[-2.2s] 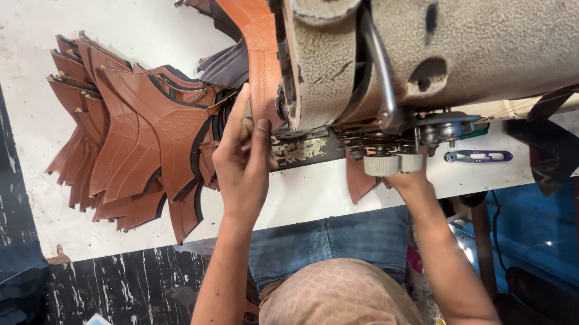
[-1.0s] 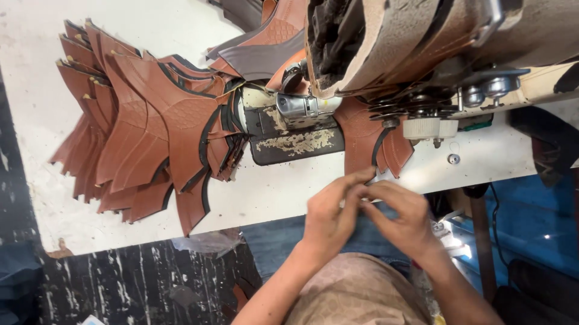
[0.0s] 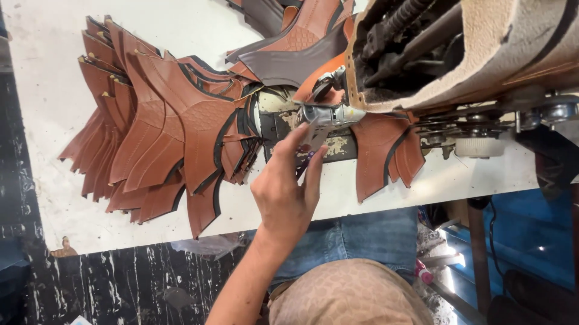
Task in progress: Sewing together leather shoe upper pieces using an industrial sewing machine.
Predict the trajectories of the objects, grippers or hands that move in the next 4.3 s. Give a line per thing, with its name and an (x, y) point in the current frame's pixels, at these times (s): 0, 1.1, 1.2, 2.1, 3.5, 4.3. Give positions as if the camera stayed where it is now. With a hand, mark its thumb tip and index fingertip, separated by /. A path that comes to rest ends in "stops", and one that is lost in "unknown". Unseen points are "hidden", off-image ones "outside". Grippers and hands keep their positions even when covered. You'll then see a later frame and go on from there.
purple thread snips: (312, 144) (252, 150) (238, 144) (248, 140) (295, 138) (266, 129)
left hand: (321, 146)/(299, 117) (278, 128)/(266, 112) (257, 132)/(243, 116) (288, 137)/(293, 136) (318, 127)/(313, 103) (314, 135)/(311, 130)
right hand: (453, 155)/(463, 153) (432, 183)/(432, 181) (431, 181)/(430, 179) (392, 151)/(384, 146) (361, 137)/(366, 130) (358, 133)/(366, 124)

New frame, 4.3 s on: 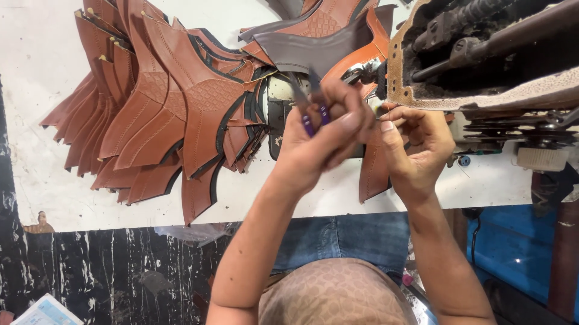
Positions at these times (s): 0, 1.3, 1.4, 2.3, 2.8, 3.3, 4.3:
purple thread snips: (310, 106) (367, 130) (361, 127) (335, 120) (327, 99) (321, 115) (336, 94)
thin sewing thread: (380, 116) hidden hidden (372, 116) (383, 123) (367, 109) (431, 79)
left hand: (353, 119)/(351, 114) (368, 124)/(371, 93) (373, 122)/(364, 92) (372, 112)/(360, 92) (382, 109)/(374, 93) (371, 91)/(375, 70) (394, 74)/(407, 58)
right hand: (386, 124)/(395, 115) (365, 135)/(366, 128) (368, 132)/(370, 123) (374, 128)/(381, 122) (354, 133)/(371, 133) (358, 142)/(363, 137) (362, 127)/(374, 117)

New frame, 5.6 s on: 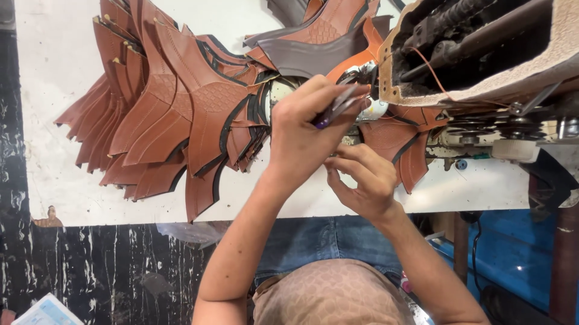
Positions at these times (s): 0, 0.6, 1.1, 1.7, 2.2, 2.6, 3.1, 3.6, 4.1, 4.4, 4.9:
purple thread snips: (335, 108) (315, 128) (311, 118) (308, 150) (228, 244) (307, 173) (296, 146) (317, 121) (319, 123) (310, 124) (317, 128)
thin sewing thread: (427, 67) (377, 104) (363, 113) (349, 122) (273, 198) (293, 175) (326, 139) (369, 89) hidden hidden hidden
left hand: (362, 102)/(361, 83) (356, 115)/(353, 97) (338, 126)/(338, 127) (323, 138)/(314, 134) (237, 237)/(231, 241) (330, 168)/(343, 142) (345, 142)/(347, 152) (354, 99)/(355, 94) (343, 104)/(348, 91) (335, 104)/(336, 91) (343, 112)/(348, 99)
right hand: (329, 162)/(330, 158) (397, 120)/(397, 110) (364, 114)/(373, 95) (391, 127)/(393, 121) (345, 144)/(330, 119) (330, 235)/(317, 227) unknown

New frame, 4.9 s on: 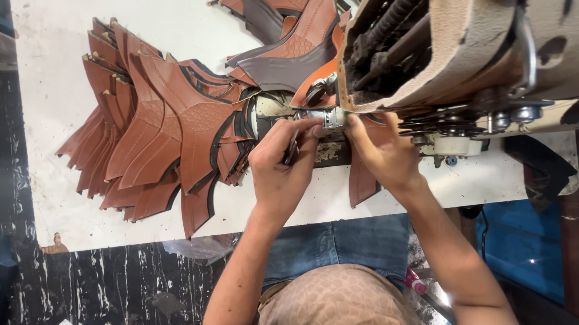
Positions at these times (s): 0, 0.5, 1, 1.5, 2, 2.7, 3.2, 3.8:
purple thread snips: (291, 149) (279, 159) (282, 158) (258, 185) (289, 211) (309, 177) hidden hidden
left hand: (314, 132)/(316, 120) (311, 139)/(316, 134) (307, 137)/(309, 130) (265, 167)/(264, 162) (309, 209)/(316, 201) (340, 161)/(350, 149) (304, 163)/(299, 139) (362, 174)/(345, 139)
right hand: (353, 123)/(359, 109) (443, 246)/(424, 218) outside/(411, 263) outside/(366, 314) (356, 173)/(340, 150) (376, 177)/(367, 163) (366, 138)/(362, 138) (380, 143)/(375, 142)

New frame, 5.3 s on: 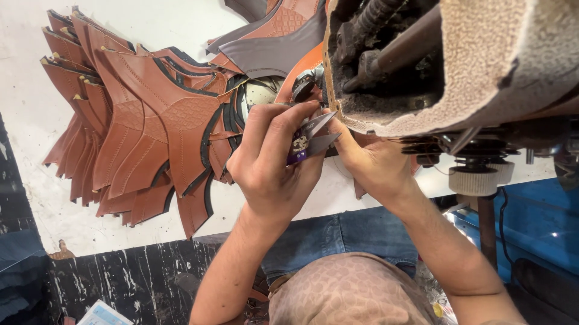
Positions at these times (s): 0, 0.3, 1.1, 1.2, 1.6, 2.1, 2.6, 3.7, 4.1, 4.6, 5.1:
purple thread snips: (307, 141) (308, 141) (308, 139) (308, 140) (309, 138) (311, 138) (296, 167) (297, 138) stops
left hand: (313, 129)/(306, 100) (324, 124)/(310, 100) (307, 130)/(307, 98) (306, 131)/(306, 98) (310, 128)/(311, 98) (311, 130)/(316, 93) (312, 133)/(307, 112) (310, 128)/(302, 108) (309, 122)/(299, 105) stops
right hand: (332, 126)/(324, 107) (332, 128)/(326, 115) (338, 128)/(332, 112) (337, 126)/(330, 111) (337, 126)/(328, 111) (346, 115)/(334, 102) (349, 118)/(343, 105) (354, 109)/(351, 100) (341, 105)/(344, 96) (333, 103)/(330, 92) (335, 104)/(335, 91)

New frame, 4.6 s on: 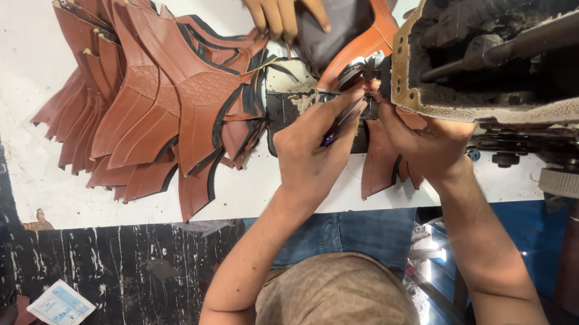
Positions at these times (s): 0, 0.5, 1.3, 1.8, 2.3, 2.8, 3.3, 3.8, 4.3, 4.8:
purple thread snips: (342, 123) (341, 122) (343, 122) (327, 122) (342, 131) (286, 179) (430, 279) (374, 188) (328, 112) (323, 116)
brown leather shoe upper piece: (369, 42) (369, 42) (369, 42) (369, 42) (369, 42) (369, 42) (369, 42) (369, 42) (369, 42) (378, 32)
left hand: (358, 111)/(355, 92) (358, 110)/(352, 91) (357, 110)/(357, 84) (346, 112)/(337, 95) (364, 124)/(356, 106) (306, 181)/(302, 174) (451, 238)/(512, 229) (422, 211)/(447, 205) (346, 69)/(359, 44) (348, 92)/(349, 65)
right hand: (382, 95)/(385, 82) (380, 97)/(386, 83) (375, 98)/(382, 87) (395, 128)/(393, 117) (417, 157)/(408, 168) (363, 144)/(344, 123) (398, 150)/(379, 136) (393, 148)/(373, 136) (399, 135)/(380, 124) (447, 113)/(448, 93)

